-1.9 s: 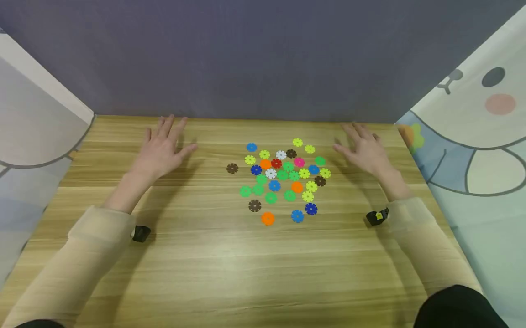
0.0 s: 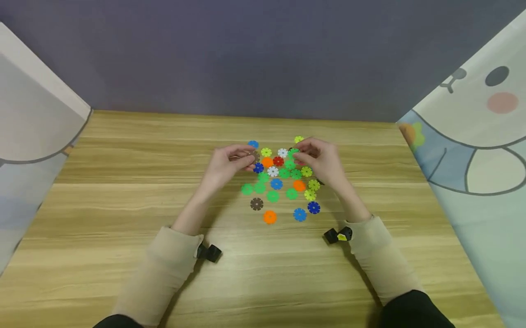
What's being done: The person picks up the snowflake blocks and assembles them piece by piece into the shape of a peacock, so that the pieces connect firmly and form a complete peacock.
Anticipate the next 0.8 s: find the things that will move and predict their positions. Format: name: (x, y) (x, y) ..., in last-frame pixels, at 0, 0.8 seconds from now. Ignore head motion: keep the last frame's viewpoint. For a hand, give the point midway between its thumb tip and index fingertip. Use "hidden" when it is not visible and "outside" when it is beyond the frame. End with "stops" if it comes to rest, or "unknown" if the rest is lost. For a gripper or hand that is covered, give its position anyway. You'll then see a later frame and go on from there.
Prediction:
brown snowflake block: (256, 158) (264, 164)
green snowflake block: (293, 153) (276, 163)
left hand: (253, 155) (264, 161)
right hand: (295, 152) (277, 165)

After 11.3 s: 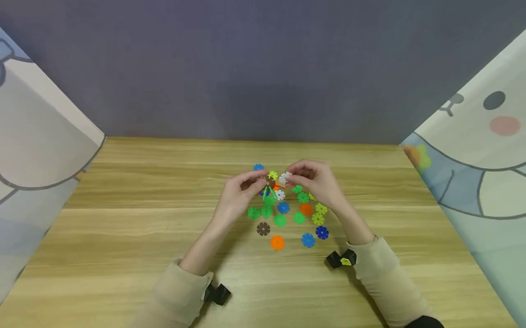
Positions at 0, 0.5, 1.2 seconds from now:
white snowflake block: (285, 179) (281, 182) (275, 185)
right hand: (287, 177) (282, 182) (277, 187)

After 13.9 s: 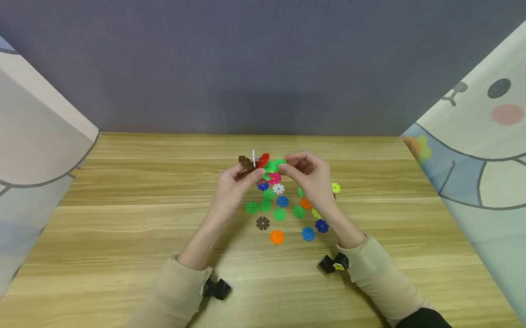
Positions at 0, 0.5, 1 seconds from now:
brown snowflake block: (255, 169) (240, 161) (241, 161)
green snowflake block: (266, 176) (254, 167) (254, 168)
green snowflake block: (270, 167) (255, 157) (256, 157)
red snowflake block: (263, 160) (247, 151) (248, 151)
white snowflake block: (254, 159) (237, 150) (238, 151)
brown snowflake block: (244, 161) (228, 155) (229, 155)
pink snowflake block: (275, 178) (262, 167) (262, 168)
green snowflake block: (279, 164) (264, 153) (265, 153)
left hand: (262, 169) (248, 161) (248, 161)
right hand: (281, 164) (276, 180) (275, 192)

